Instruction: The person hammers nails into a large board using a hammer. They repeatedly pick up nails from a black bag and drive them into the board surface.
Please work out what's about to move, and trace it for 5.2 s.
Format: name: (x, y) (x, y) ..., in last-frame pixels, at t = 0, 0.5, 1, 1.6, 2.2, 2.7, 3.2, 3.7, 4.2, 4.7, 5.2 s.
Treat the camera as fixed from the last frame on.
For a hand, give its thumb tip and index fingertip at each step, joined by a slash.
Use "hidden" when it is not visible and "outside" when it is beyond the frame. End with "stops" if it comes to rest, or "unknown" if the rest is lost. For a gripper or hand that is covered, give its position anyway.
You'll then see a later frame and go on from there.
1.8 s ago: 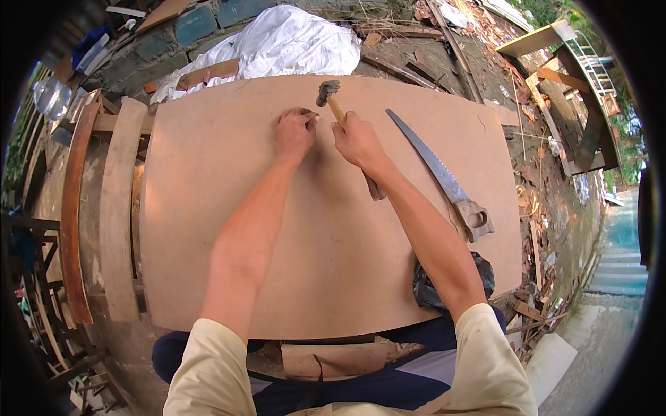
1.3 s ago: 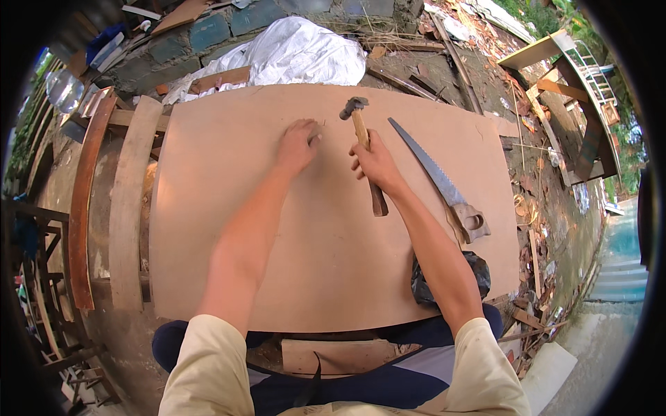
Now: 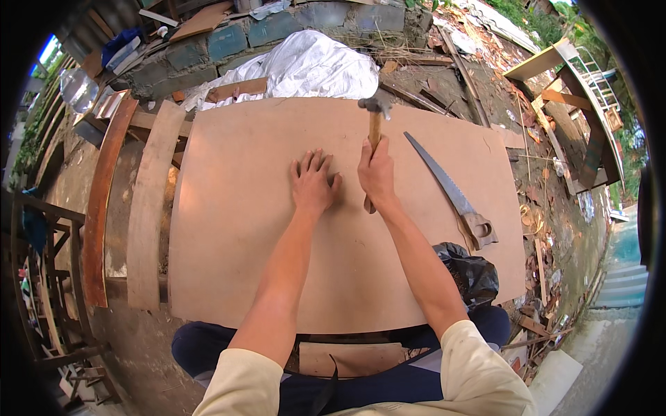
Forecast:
claw hammer with wooden handle: (375, 137) (379, 165) (371, 133) (370, 150) (367, 148) (368, 150) (369, 156) (368, 139) (379, 164) (424, 234) (439, 224)
right hand: (364, 142)/(372, 144) (377, 167)/(382, 163) (367, 145)/(374, 146) (369, 159)/(376, 163) (366, 157)/(374, 165) (367, 160)/(376, 167) (368, 160)/(376, 168) (361, 154)/(371, 162) (379, 177)/(386, 186) (425, 248)/(434, 256) (440, 240)/(446, 246)

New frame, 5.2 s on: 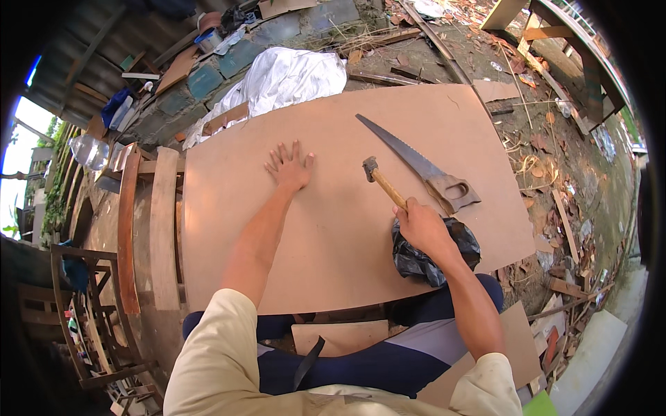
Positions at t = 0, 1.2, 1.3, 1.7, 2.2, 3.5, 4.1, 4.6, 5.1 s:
claw hammer with wooden handle: (393, 193) (375, 203) (364, 204) (341, 197) (349, 195) (313, 265) (359, 247) (363, 254) (472, 223)
left hand: (312, 157)/(295, 143) (345, 268)/(323, 240) (347, 269)/(326, 241) (349, 277)/(332, 246) (347, 274)/(331, 245) (281, 256)/(256, 226) (300, 247)/(282, 225) (315, 250)/(295, 228) (374, 221)/(369, 195)
right hand: (396, 209)/(410, 214) (376, 215)/(391, 219) (363, 215)/(377, 221) (339, 207)/(354, 209) (348, 209)/(364, 214) (319, 275)/(332, 272) (357, 259)/(375, 261) (364, 266)/(380, 267) (458, 236)/(467, 249)

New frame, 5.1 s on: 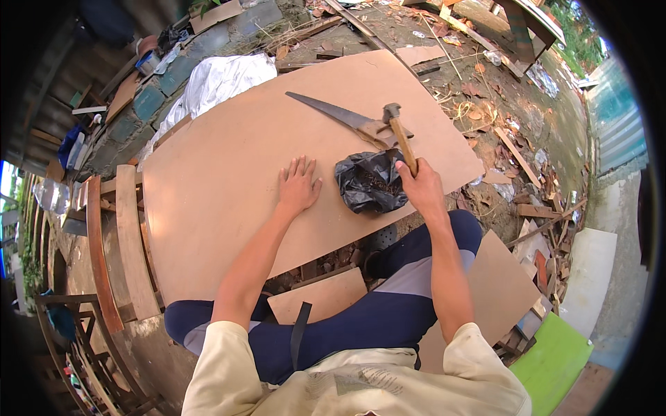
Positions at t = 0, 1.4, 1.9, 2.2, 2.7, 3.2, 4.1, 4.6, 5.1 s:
claw hammer with wooden handle: (406, 149) (405, 119) (417, 128) (413, 139) (413, 137) (410, 134) (376, 156) (377, 145) (380, 143)
hand saw: (353, 119) (398, 99) (409, 120) stops
left hand: (320, 180)/(311, 159) (330, 131)/(316, 114) unknown
right hand: (396, 162)/(410, 174) (409, 136)/(417, 133) (424, 144)/(432, 141) (422, 150)/(428, 146) (420, 149)/(427, 147) (417, 147)/(426, 145) (374, 167)/(382, 179) (370, 154)/(387, 163) (370, 152)/(389, 161)

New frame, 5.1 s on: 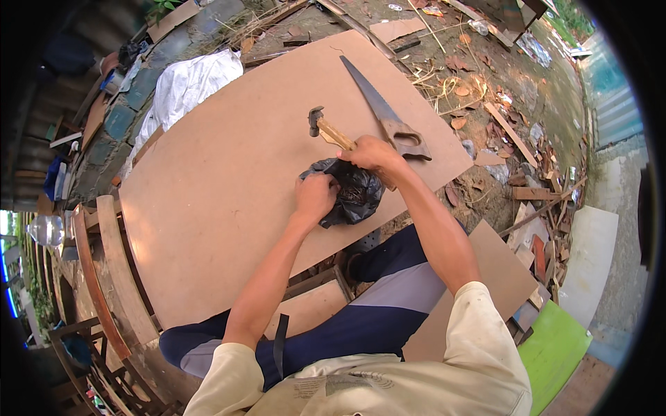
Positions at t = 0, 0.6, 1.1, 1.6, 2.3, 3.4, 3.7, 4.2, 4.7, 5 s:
claw hammer with wooden handle: (346, 144) (331, 141) (350, 123) (376, 107) (370, 113) (353, 117) (336, 103) (323, 102) (335, 102) (336, 106)
black plastic bag of nails: (349, 192) (343, 199) (370, 189) (398, 180) (392, 182) stops
small metal nail: hidden hidden hidden hidden hidden hidden hidden (322, 125) (296, 111) (297, 112)
left hand: (335, 186)/(332, 185) (315, 168)/(314, 166) (359, 184)/(332, 168) (386, 175)/(371, 152) (321, 152)/(321, 137) (303, 135)/(302, 122) (304, 126)/(304, 117) (318, 128)/(320, 124) (296, 113)/(296, 111) (297, 113)/(298, 111)
right hand: (335, 156)/(359, 161) (324, 171)/(333, 165) (351, 151)/(360, 146) (376, 135)/(384, 132) (372, 140)/(379, 137) (358, 139)/(364, 136) (338, 125)/(345, 123) (326, 122)/(335, 120) (333, 123)/(341, 123) (336, 127)/(344, 125)

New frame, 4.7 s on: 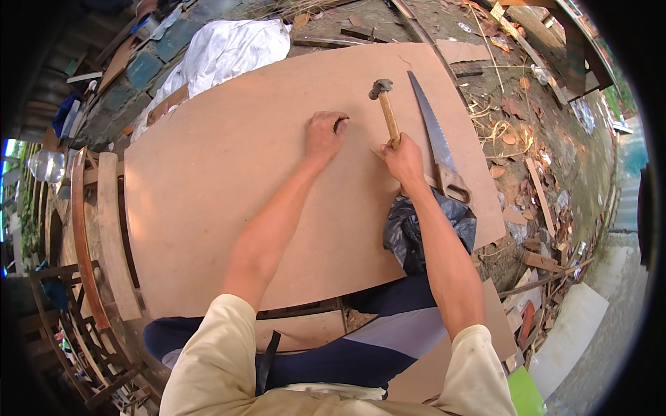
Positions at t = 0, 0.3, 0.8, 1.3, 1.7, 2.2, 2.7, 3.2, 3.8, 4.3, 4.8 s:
claw hammer with wooden handle: (391, 123) (392, 128) (392, 127) (382, 126) (376, 126) (380, 129) (368, 135) (367, 133) (372, 127) (368, 139) (374, 125)
left hand: (345, 120)/(345, 118) (345, 121)/(347, 118) (345, 119)/(346, 116) (346, 120)/(347, 116) (344, 121)/(346, 117) (341, 119)/(342, 116) (343, 120)/(344, 116) (342, 121)/(343, 117) (332, 130)/(333, 119) stops
right hand: (383, 146)/(391, 148) (385, 152)/(393, 152) (382, 152)/(393, 152) (379, 140)/(388, 142) (375, 143)/(382, 145) (378, 142)/(386, 146) (370, 146)/(377, 149) (368, 147)/(377, 148) (370, 146)/(378, 148) (369, 150)/(378, 150) (373, 142)/(381, 144)

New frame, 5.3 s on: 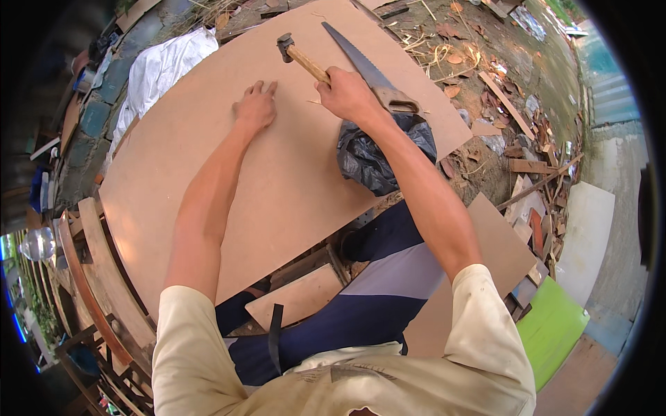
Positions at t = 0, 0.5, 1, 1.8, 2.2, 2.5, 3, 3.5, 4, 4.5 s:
claw hammer with wooden handle: (313, 70) (360, 69) (395, 100) (397, 88) (377, 86) (392, 88) (408, 92) (399, 90) (398, 89) (397, 95)
left hand: (270, 100)/(273, 83) (298, 161)/(285, 135) (296, 153)/(280, 128) (286, 107)/(272, 88) (303, 114)/(289, 96) (373, 141)/(376, 132) (370, 145)/(373, 135) (362, 140)/(365, 132) (365, 140)/(362, 133) (359, 138)/(357, 133)
right hand: (318, 84)/(330, 85) (363, 90)/(364, 106) (388, 109)/(393, 117) (394, 100)/(399, 111) (374, 96)/(383, 110) (389, 99)/(394, 108) (405, 104)/(410, 117) (395, 102)/(402, 114) stops

